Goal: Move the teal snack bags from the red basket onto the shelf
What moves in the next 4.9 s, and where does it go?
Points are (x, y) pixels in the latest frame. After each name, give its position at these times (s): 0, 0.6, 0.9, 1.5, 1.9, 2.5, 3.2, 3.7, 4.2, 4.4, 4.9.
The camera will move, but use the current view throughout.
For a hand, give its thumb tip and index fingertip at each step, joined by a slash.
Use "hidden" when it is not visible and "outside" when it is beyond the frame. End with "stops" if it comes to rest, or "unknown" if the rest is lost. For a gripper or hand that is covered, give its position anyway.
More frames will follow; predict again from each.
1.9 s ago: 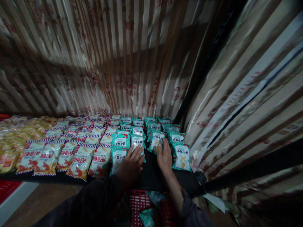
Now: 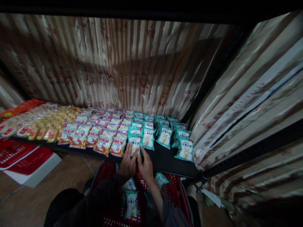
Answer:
left hand: (134, 158)/(138, 148) (133, 155)/(139, 145) (134, 155)/(140, 145) (134, 153)/(139, 143) (135, 152)/(139, 142) (136, 151)/(138, 142) (138, 151)/(140, 141) (137, 151)/(139, 141) (137, 151)/(139, 141) (137, 151)/(139, 142) (136, 151)/(138, 146)
right hand: (139, 155)/(140, 147) (143, 148)/(143, 144) (144, 147)/(144, 143) (142, 144)/(140, 144) (142, 144)/(141, 143) (148, 142)/(157, 138) (149, 140)/(154, 135) (148, 142)/(152, 136) (147, 144)/(151, 138) (143, 146)/(143, 142) (140, 147)/(141, 146)

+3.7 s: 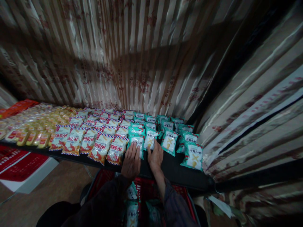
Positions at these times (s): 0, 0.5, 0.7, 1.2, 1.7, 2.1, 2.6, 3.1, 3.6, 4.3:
left hand: (138, 159)/(140, 147) (138, 159)/(140, 147) (137, 159)/(139, 148) (136, 159)/(139, 153) (136, 159)/(139, 153) (135, 159)/(139, 154) (133, 165)/(138, 158) (132, 167)/(137, 157) (131, 169)/(137, 159) (130, 170)/(135, 161)
right hand: (150, 147)/(154, 139) (148, 149)/(153, 142) (143, 153)/(144, 147) (141, 154)/(142, 152) (141, 154)/(141, 154) (140, 156)/(141, 155) (140, 157)/(141, 155) (139, 160)/(140, 156) (139, 161)/(140, 156) (139, 163)/(140, 158)

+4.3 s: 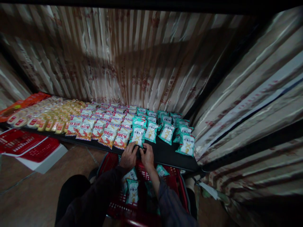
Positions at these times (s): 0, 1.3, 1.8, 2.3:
teal snack bag: (132, 192) hidden (135, 190) (142, 190)

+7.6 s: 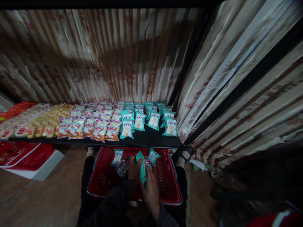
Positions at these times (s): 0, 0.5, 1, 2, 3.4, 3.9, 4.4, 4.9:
teal snack bag: (142, 168) (148, 166) (148, 162) (151, 151) (145, 154) (150, 159) (151, 155) (154, 144)
right hand: (140, 177)/(144, 166) (148, 173)/(153, 164) (155, 167)/(155, 161) (157, 161)/(157, 157) (152, 161)/(150, 156) (153, 162)/(152, 158) (155, 159)/(154, 154) (158, 145)/(158, 142)

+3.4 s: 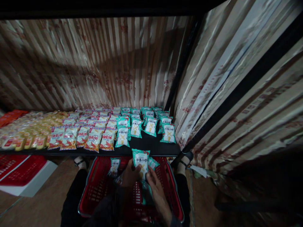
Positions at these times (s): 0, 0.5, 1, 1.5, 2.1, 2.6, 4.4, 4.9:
teal snack bag: (141, 165) (147, 170) (148, 166) (151, 152) (152, 137) (153, 132) (154, 128) (154, 128)
left hand: (143, 163)/(139, 161) (148, 169)/(145, 165) (148, 163)/(145, 162) (151, 150)/(149, 149) (152, 137)/(148, 136) (151, 133)/(149, 130) unknown
right hand: (149, 173)/(148, 166) (151, 174)/(150, 168) (152, 170)/(152, 164) (155, 154)/(155, 150) (157, 140)/(157, 137) (155, 135)/(158, 132) (157, 128)/(160, 125) (158, 129)/(161, 125)

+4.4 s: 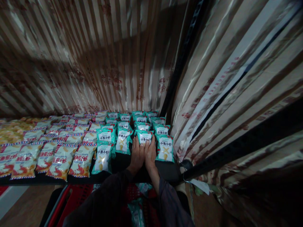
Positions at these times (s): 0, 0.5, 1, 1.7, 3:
right hand: (148, 141)/(153, 135) (149, 142)/(154, 135) (146, 153)/(149, 143) (146, 152)/(149, 142) (147, 164)/(148, 153)

